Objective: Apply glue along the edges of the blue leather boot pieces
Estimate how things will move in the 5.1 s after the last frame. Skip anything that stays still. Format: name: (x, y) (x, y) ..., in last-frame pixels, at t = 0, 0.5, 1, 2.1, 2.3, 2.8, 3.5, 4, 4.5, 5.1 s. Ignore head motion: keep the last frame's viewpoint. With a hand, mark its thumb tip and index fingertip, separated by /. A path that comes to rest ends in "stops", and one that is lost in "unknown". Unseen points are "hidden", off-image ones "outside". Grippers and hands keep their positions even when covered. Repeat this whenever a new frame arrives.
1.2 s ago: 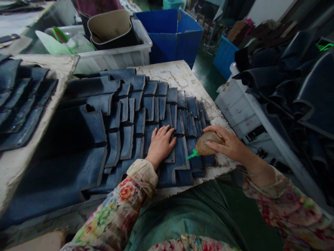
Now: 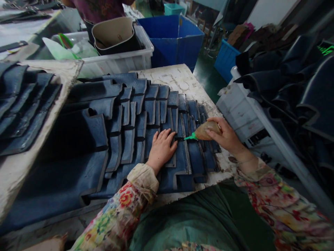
glue squeeze bottle with green nozzle: (205, 131) (205, 130) (197, 125) (194, 106) (194, 109) (194, 103) (193, 94) (191, 87) stops
right hand: (208, 132)/(208, 122) (206, 127)/(207, 119) (196, 128)/(200, 116) (194, 109)/(198, 99) (194, 110)/(198, 101) (195, 104)/(200, 94) (192, 91)/(198, 86) (190, 84)/(195, 79) (190, 83)/(195, 80) (188, 82)/(192, 81)

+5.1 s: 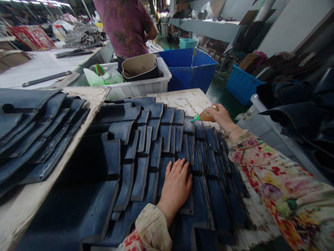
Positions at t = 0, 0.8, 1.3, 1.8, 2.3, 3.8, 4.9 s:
glue squeeze bottle with green nozzle: (207, 115) (210, 123) (211, 125) (210, 133) (209, 147) (206, 143) (209, 158)
left hand: (190, 174)/(190, 164) (190, 174)/(190, 163) (191, 175)/(190, 163) (190, 175)/(190, 164) (190, 175)/(190, 163) (190, 176)/(190, 166) (174, 186)/(173, 171)
right hand: (206, 110)/(210, 108) (210, 116)/(212, 115) (210, 119)/(212, 116) (212, 128)/(213, 123) (209, 143)/(209, 136) (208, 140)/(208, 133) (211, 153)/(211, 146)

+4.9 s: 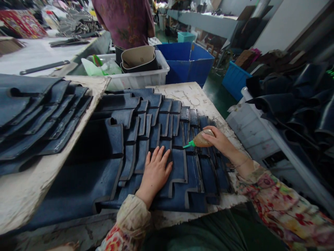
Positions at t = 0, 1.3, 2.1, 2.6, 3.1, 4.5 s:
glue squeeze bottle with green nozzle: (201, 139) (206, 153) (208, 167) (206, 163) (205, 154) (197, 123)
right hand: (203, 134)/(204, 130) (206, 149)/(204, 143) (210, 164)/(207, 154) (206, 161)/(205, 151) (206, 154)/(205, 144) (197, 124)/(200, 116)

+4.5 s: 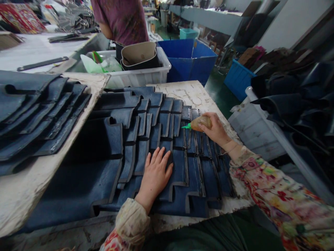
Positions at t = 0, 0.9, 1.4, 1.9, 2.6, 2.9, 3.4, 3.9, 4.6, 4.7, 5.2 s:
glue squeeze bottle with green nozzle: (199, 123) (200, 116) (196, 128) (196, 116) (196, 111) (197, 111) (196, 108) (195, 104) (194, 96) stops
right hand: (199, 125)/(202, 116) (201, 116)/(205, 108) (195, 129)/(198, 120) (196, 118)/(200, 109) (196, 113)/(200, 104) (196, 111)/(200, 104) (197, 106)/(201, 101) (195, 101)/(199, 97) (193, 94)/(198, 91) stops

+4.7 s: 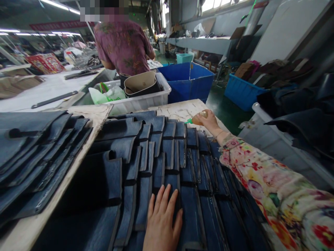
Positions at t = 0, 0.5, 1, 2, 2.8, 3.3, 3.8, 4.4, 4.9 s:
glue squeeze bottle with green nozzle: (198, 119) (197, 118) (199, 126) (201, 133) (200, 154) (197, 139) (194, 141) (195, 148) (193, 140)
right hand: (198, 116)/(202, 113) (196, 115)/(201, 112) (197, 119)/(198, 120) (200, 126)/(199, 125) (200, 151)/(199, 143) (198, 137)/(200, 129) (193, 138)/(196, 131) (194, 145)/(196, 138) (193, 138)/(196, 130)

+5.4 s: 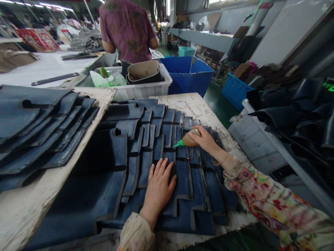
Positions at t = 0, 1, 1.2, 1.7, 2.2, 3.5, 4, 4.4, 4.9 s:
glue squeeze bottle with green nozzle: (190, 138) (192, 157) (192, 166) (225, 170) (261, 179) hidden hidden hidden (269, 186)
left hand: (173, 175)/(173, 163) (164, 173)/(169, 163) (164, 173)/(169, 163) (165, 173)/(170, 163) (167, 173)/(171, 166) outside outside outside (144, 201)/(150, 185)
right hand: (190, 134)/(191, 130) (192, 154)/(191, 148) (191, 159)/(190, 153) (232, 163)/(223, 160) (265, 177)/(257, 171) unknown

